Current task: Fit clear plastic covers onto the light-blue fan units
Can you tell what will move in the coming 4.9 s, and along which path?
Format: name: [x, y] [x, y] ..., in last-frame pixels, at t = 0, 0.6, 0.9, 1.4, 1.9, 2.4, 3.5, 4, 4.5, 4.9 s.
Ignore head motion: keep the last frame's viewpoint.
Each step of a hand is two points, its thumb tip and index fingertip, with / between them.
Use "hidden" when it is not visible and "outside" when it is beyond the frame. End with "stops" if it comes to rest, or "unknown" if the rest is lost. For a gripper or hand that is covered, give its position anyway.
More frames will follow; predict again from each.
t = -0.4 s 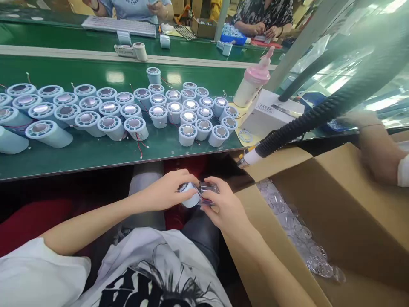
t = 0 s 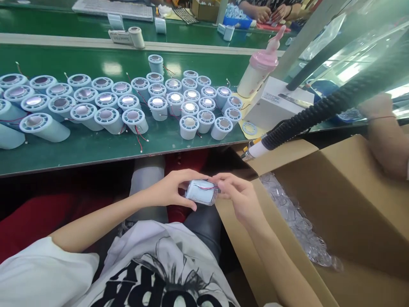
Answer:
light-blue fan unit: [201, 192] [196, 192] [196, 198] [195, 202] [195, 203] [195, 202] hidden [140, 59] [153, 62] [153, 62]
light-blue fan unit: [135, 120] [135, 120] [135, 120] [135, 120] [135, 120] [135, 120] [135, 120] [135, 120] [158, 146] [186, 190]
clear plastic cover: [206, 193] [204, 195] [202, 200] [200, 204] [200, 205] [199, 202] hidden [141, 61] [153, 65] [153, 65]
clear plastic cover: hidden hidden hidden hidden hidden hidden hidden hidden [249, 193] [207, 180]
left hand: [198, 210]/[209, 179] [195, 203]/[203, 176] [189, 222]/[206, 180] [185, 227]/[206, 183] [184, 228]/[205, 184] [187, 221]/[203, 187] unknown
right hand: [218, 180]/[219, 191] [207, 211]/[208, 192] [208, 218]/[210, 192] [211, 211]/[208, 192] [214, 193]/[206, 196] [218, 191]/[198, 202] [291, 169]/[291, 168] unknown

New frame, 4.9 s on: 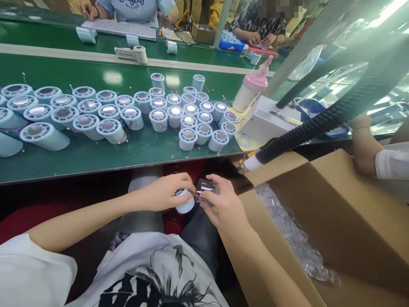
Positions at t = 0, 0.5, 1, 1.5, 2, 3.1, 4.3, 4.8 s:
light-blue fan unit: [185, 201] [196, 202] [194, 213] [193, 218] [196, 220] [200, 212] hidden [178, 88]
clear plastic cover: [205, 191] [202, 202] [201, 213] [200, 217] [202, 220] [204, 214] hidden [178, 90]
left hand: [191, 196]/[195, 197] [195, 220]/[204, 189] [189, 233]/[205, 192] [184, 237]/[203, 197] [183, 239]/[205, 204] [187, 228]/[205, 192] unknown
right hand: [204, 202]/[198, 197] [213, 195]/[214, 205] [205, 228]/[205, 206] [208, 218]/[206, 203] [211, 198]/[202, 215] [209, 223]/[204, 198] unknown

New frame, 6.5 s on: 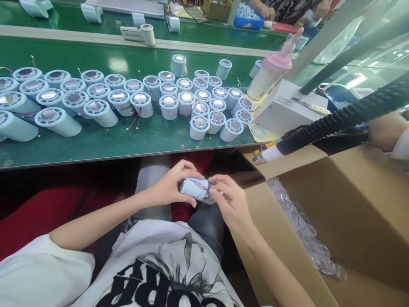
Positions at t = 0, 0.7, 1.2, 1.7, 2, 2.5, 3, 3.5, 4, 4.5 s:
light-blue fan unit: [194, 188] [202, 191] [202, 198] [198, 192] [183, 198] [109, 171] [28, 141] stops
light-blue fan unit: [199, 127] [199, 127] [199, 127] [199, 127] [199, 127] [199, 127] [199, 127] [192, 134] [187, 192] [201, 192]
clear plastic cover: [204, 192] [208, 193] [208, 199] [223, 194] [213, 194] [195, 176] [238, 189] [229, 188] [208, 187] [206, 193]
left hand: [198, 206]/[204, 179] [197, 205]/[207, 175] [194, 217]/[210, 180] [191, 209]/[203, 177] [170, 209]/[182, 182] unknown
right hand: [212, 188]/[209, 198] [208, 208]/[209, 188] [211, 212]/[212, 188] [224, 203]/[223, 183] [221, 207]/[218, 194] [198, 184]/[201, 177] [247, 191]/[238, 190] [241, 189]/[224, 178] [205, 195]/[202, 192] [215, 185]/[219, 195]

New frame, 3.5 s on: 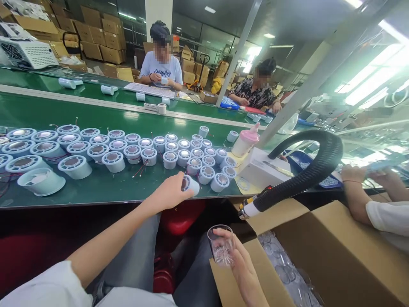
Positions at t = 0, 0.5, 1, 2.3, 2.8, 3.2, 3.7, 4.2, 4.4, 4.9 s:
light-blue fan unit: [190, 185] [181, 246] [194, 248] [194, 258] [195, 259] [204, 246] [234, 219] [235, 225] [238, 226] [237, 244]
clear plastic cover: [221, 245] [202, 242] [199, 249] [198, 259] [199, 261] [209, 249] [239, 224] [245, 238] [247, 240] [245, 247]
left hand: [191, 192]/[186, 186] [191, 247]/[193, 241] [192, 272]/[204, 234] [183, 284]/[203, 237] [183, 284]/[205, 241] [194, 269]/[212, 223] [230, 228]/[243, 210] [225, 230]/[238, 224] [226, 232]/[240, 232] [221, 258]/[246, 234]
right hand: [232, 246]/[217, 233] [198, 253]/[195, 248] [208, 240]/[212, 253] [208, 254]/[206, 246] [210, 236]/[199, 255] [216, 233]/[201, 250] [238, 219]/[226, 217] [246, 224]/[236, 233] [246, 225]/[237, 236] [240, 230]/[227, 247]

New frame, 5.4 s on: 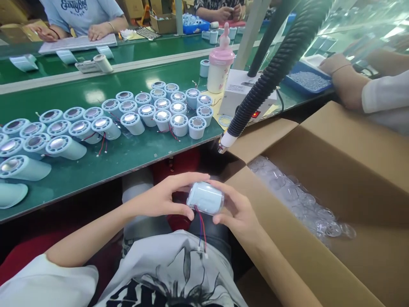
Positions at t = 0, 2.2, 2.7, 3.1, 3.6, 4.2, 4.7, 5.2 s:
light-blue fan unit: [205, 198] [142, 80] stops
light-blue fan unit: [132, 123] [134, 147] [159, 203] [166, 205] [173, 197] [171, 200] [171, 205] [172, 207]
clear plastic cover: [209, 199] [141, 82] stops
clear plastic cover: hidden hidden [183, 178] [188, 183] [181, 197] [181, 200] [182, 205] [184, 207]
left hand: [195, 216]/[210, 178] [144, 155]/[134, 145] [173, 191]/[174, 197] [178, 192]/[181, 197] [181, 214]/[187, 183] [175, 218]/[185, 181] [173, 224]/[184, 186] [172, 227]/[184, 188]

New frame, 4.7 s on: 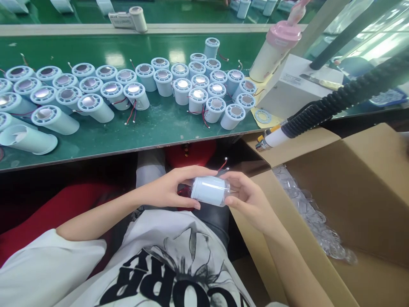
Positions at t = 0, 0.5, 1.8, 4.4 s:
light-blue fan unit: [208, 190] [208, 192] [236, 162] [196, 15]
light-blue fan unit: [198, 100] [198, 100] [198, 100] [179, 113]
clear plastic cover: [214, 192] [215, 195] [239, 165] [196, 22]
left hand: [200, 208]/[217, 173] [197, 210]/[217, 175] [232, 171]/[250, 151] [180, 109]/[180, 106]
right hand: [223, 197]/[220, 180] [226, 181]/[219, 185] [246, 157]/[230, 162] [296, 196]/[269, 186]

